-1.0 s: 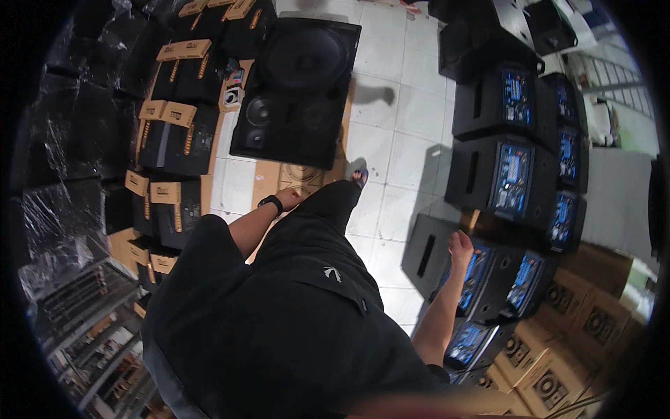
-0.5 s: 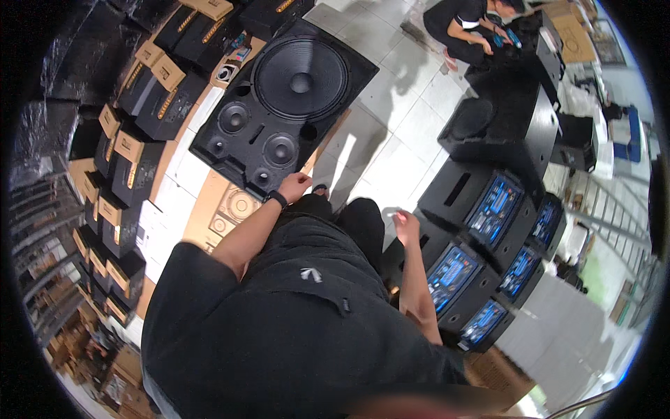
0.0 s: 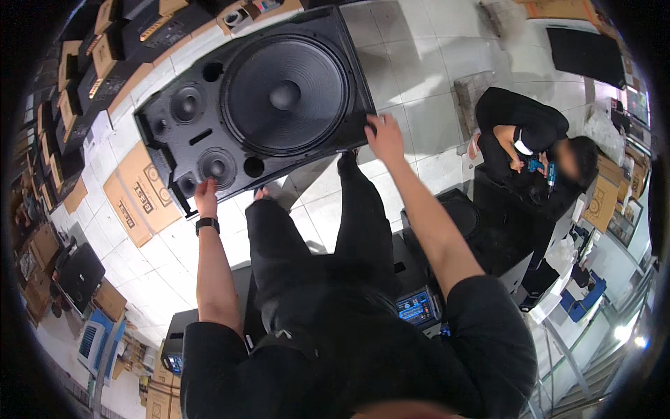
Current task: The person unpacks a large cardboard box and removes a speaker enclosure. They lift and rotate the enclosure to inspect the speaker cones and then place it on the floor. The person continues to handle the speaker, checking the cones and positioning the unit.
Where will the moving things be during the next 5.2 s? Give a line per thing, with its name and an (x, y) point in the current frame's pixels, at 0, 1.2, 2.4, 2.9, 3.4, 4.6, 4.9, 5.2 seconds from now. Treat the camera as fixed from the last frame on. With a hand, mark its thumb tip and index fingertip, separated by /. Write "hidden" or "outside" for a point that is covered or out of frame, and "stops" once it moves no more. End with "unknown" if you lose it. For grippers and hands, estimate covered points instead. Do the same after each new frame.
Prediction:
left hand: (211, 179)/(210, 177) (221, 127)/(218, 127) (214, 132)/(217, 129) (217, 130)/(219, 128) (223, 125)/(218, 128) (223, 135)/(219, 136) (270, 183)/(268, 173) (487, 105)/(481, 104)
right hand: (366, 130)/(368, 119) (349, 75)/(352, 71) (362, 90)/(353, 77) (366, 85)/(353, 75) (364, 88)/(352, 75) (356, 111)/(351, 88) (427, 172)/(434, 149) (485, 184)/(493, 174)

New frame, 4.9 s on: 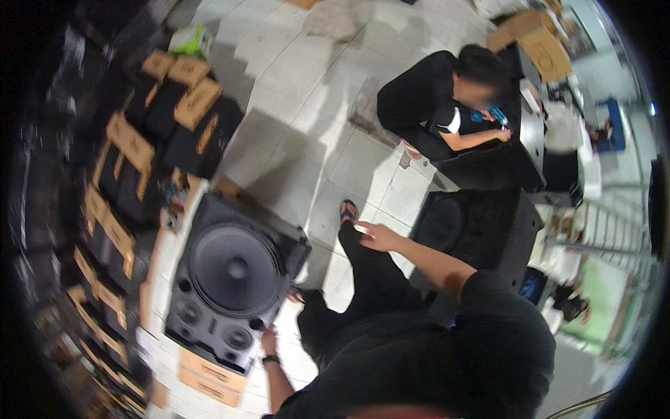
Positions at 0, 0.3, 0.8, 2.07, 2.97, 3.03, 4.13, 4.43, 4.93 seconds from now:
padded wooden dolly with caster wheels: (336, 18) (336, 18) (336, 18) (336, 18) (334, 38) (334, 37) outside outside (399, 18)
left hand: (276, 327)/(271, 321) (329, 186)/(329, 185) unknown
right hand: (363, 244)/(354, 222) (426, 195)/(428, 175) (383, 103)/(386, 89) outside (328, 17)/(327, 20) (326, 16)/(326, 20) outside outside outside

